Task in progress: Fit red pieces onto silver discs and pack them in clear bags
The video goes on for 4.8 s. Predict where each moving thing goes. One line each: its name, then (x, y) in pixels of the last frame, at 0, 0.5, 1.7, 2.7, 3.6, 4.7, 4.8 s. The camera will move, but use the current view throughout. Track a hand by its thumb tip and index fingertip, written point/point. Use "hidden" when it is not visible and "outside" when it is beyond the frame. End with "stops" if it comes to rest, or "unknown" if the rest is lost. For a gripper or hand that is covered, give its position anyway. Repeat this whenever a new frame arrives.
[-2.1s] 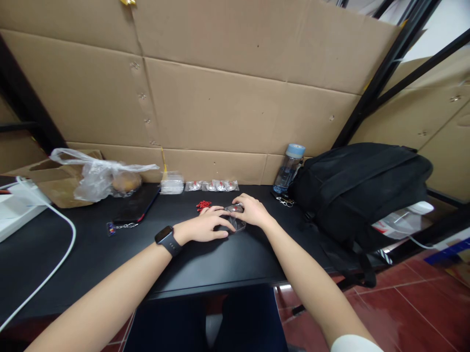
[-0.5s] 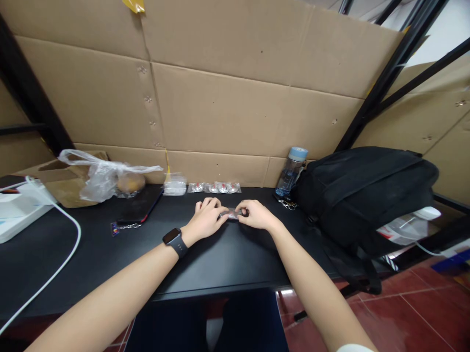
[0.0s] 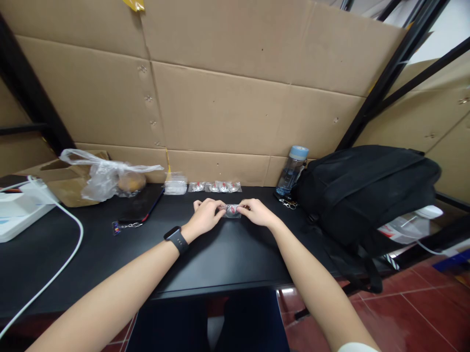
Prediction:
clear bag with silver discs: (232, 210) (230, 208) (213, 187) (203, 185) stops
silver disc: hidden hidden (247, 203) (245, 203) (241, 200) (223, 203) (223, 203)
small red piece: hidden hidden hidden hidden (210, 205) (221, 202) (221, 203)
left hand: (224, 210)/(226, 209) (222, 205)/(222, 207) (208, 187)/(204, 188) (209, 209)/(210, 206) (212, 212)/(209, 214) (220, 203)/(221, 204) (219, 203)/(221, 204)
right hand: (238, 209)/(237, 213) (237, 212)/(235, 205) (246, 200)/(247, 192) (246, 208)/(244, 201) (241, 206)/(240, 196) (222, 213)/(224, 202) (222, 213)/(224, 200)

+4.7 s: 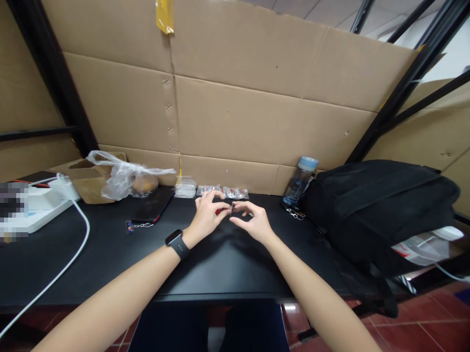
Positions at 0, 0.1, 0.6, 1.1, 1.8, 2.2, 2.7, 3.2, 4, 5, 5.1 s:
silver disc: (233, 209) (233, 210) (233, 209) (233, 208) (229, 218) (235, 226) (233, 233) stops
small red piece: (230, 208) (230, 209) (231, 208) (233, 208) (234, 217) (238, 224) (233, 231) stops
silver disc: hidden hidden hidden hidden hidden hidden (251, 212) (252, 212) (234, 204) stops
small red piece: hidden hidden hidden hidden hidden hidden hidden (221, 209) (230, 204) stops
left hand: (229, 209)/(230, 210) (228, 209)/(230, 210) (228, 210)/(230, 212) (228, 209)/(230, 211) (233, 223)/(234, 218) (209, 211)/(213, 212) (216, 214)/(215, 218) (221, 209)/(221, 211) (229, 206)/(229, 206) stops
right hand: (232, 220)/(233, 208) (231, 220)/(233, 206) (231, 220)/(236, 212) (236, 213)/(234, 213) (237, 215)/(237, 218) (240, 222)/(241, 224) (250, 218)/(249, 208) (252, 216)/(252, 210) (235, 214)/(238, 200) (233, 218)/(240, 209) (233, 218)/(240, 209)

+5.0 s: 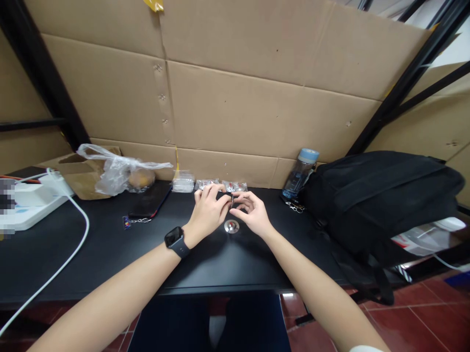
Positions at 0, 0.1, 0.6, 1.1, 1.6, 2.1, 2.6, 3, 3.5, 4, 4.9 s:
silver disc: (232, 200) (232, 201) (233, 202) (234, 203) (231, 211) (239, 213) (238, 217) stops
small red piece: (230, 200) (230, 201) (231, 202) (234, 203) (234, 209) (242, 212) stops
small clear bag: hidden hidden hidden hidden hidden hidden hidden hidden hidden (182, 185) (237, 203)
left hand: (228, 203)/(229, 202) (227, 203)/(229, 202) (229, 202)/(230, 202) (230, 202)/(230, 202) (235, 213)/(235, 207) (210, 206)/(214, 203) (197, 197)/(203, 190) (182, 194)/(181, 193) (182, 193)/(181, 194) (181, 190)/(182, 192) (237, 220)/(235, 218)
right hand: (232, 212)/(238, 203) (232, 212)/(239, 203) (232, 213)/(240, 204) (238, 203)/(233, 205) (238, 205)/(237, 208) (243, 209)/(243, 212) (242, 212)/(242, 213) (243, 213)/(242, 213) stops

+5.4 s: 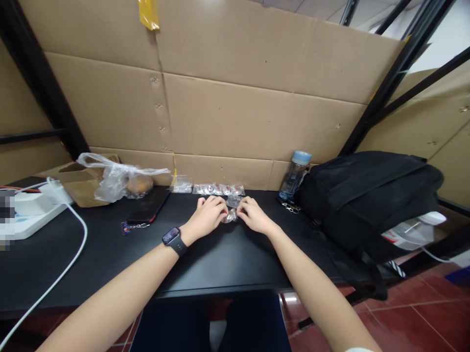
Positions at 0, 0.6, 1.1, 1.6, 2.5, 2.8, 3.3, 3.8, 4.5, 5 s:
silver disc: (228, 217) (228, 205) (232, 207) (248, 204) (250, 209) (250, 211) (247, 222) (243, 224) (239, 218) (234, 212)
silver disc: (234, 214) (232, 204) (234, 207) (250, 202) (251, 208) (251, 210) (248, 220) (243, 222) (240, 216) (235, 211)
small clear bag: (233, 202) hidden hidden (238, 211) (232, 217) (235, 215) (234, 213) (233, 212) (239, 217) (235, 212)
left hand: (226, 213)/(226, 215) (227, 205)/(228, 206) (229, 208)/(230, 205) (234, 225)/(236, 217) (243, 233)/(241, 230) (242, 237)/(247, 228) (238, 240)/(247, 232) (237, 242)/(246, 231) (233, 233)/(237, 232) (226, 217)/(227, 218)
right hand: (239, 213)/(238, 214) (234, 205)/(235, 207) (234, 208)/(233, 197) (245, 206)/(243, 196) (253, 218)/(246, 205) (255, 220)/(247, 210) (250, 230)/(249, 222) (249, 227)/(245, 223) (237, 217)/(237, 207) (243, 215)/(244, 215)

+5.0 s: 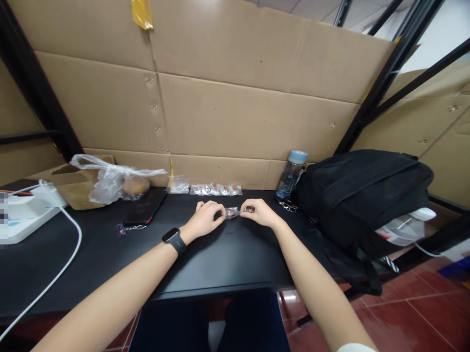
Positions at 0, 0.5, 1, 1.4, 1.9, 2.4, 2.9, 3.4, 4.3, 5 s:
silver disc: (231, 212) (230, 214) (229, 213) (228, 213) (226, 209) (228, 196) (226, 194) (227, 194) hidden hidden
silver disc: (232, 211) (231, 213) (230, 212) (228, 212) (226, 208) (229, 195) (227, 193) (227, 193) hidden hidden
small clear bag: (232, 212) (230, 213) (229, 212) (228, 213) (226, 209) (228, 196) stops
silver disc: hidden hidden hidden hidden hidden hidden hidden (246, 207) (216, 196) (217, 197)
small red piece: hidden hidden hidden hidden hidden hidden hidden (213, 208) (210, 199) (216, 202)
left hand: (224, 217)/(224, 218) (222, 214)/(225, 212) (221, 217)/(226, 216) (219, 209)/(222, 210) (218, 207)/(220, 208) (203, 206)/(206, 206) (206, 209)/(209, 207) (212, 209)/(213, 212) (207, 196)/(210, 196) (214, 201)/(216, 202)
right hand: (240, 214)/(241, 215) (240, 214)/(234, 212) (236, 216)/(233, 213) (234, 207)/(232, 211) (230, 213)/(231, 212) (235, 199)/(236, 198) (234, 197)/(236, 193) (248, 212)/(244, 207) (218, 200)/(220, 188) (216, 204)/(220, 193)

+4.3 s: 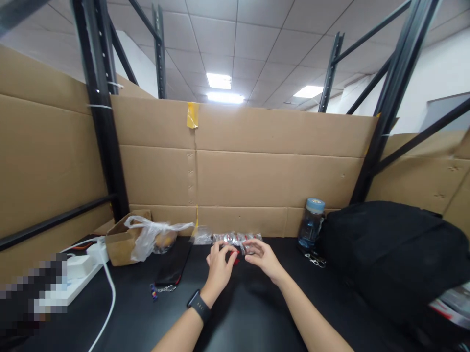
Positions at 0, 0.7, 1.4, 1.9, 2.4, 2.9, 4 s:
silver disc: (243, 250) (245, 250) (244, 254) (244, 255) (246, 255) (245, 264) (253, 282)
small red piece: (236, 252) (243, 254) (241, 256) (242, 256) (245, 255) (248, 262) (253, 281)
left hand: (235, 250)/(237, 250) (241, 256)/(243, 257) (240, 256)/(242, 256) (240, 257)/(242, 256) (242, 256)/(243, 257) (249, 269)/(249, 263) (235, 260)/(235, 263)
right hand: (247, 257)/(247, 242) (246, 262)/(247, 248) (245, 265)/(247, 252) (245, 265)/(247, 254) (248, 257)/(247, 259) (251, 259)/(251, 262) (266, 268)/(264, 256)

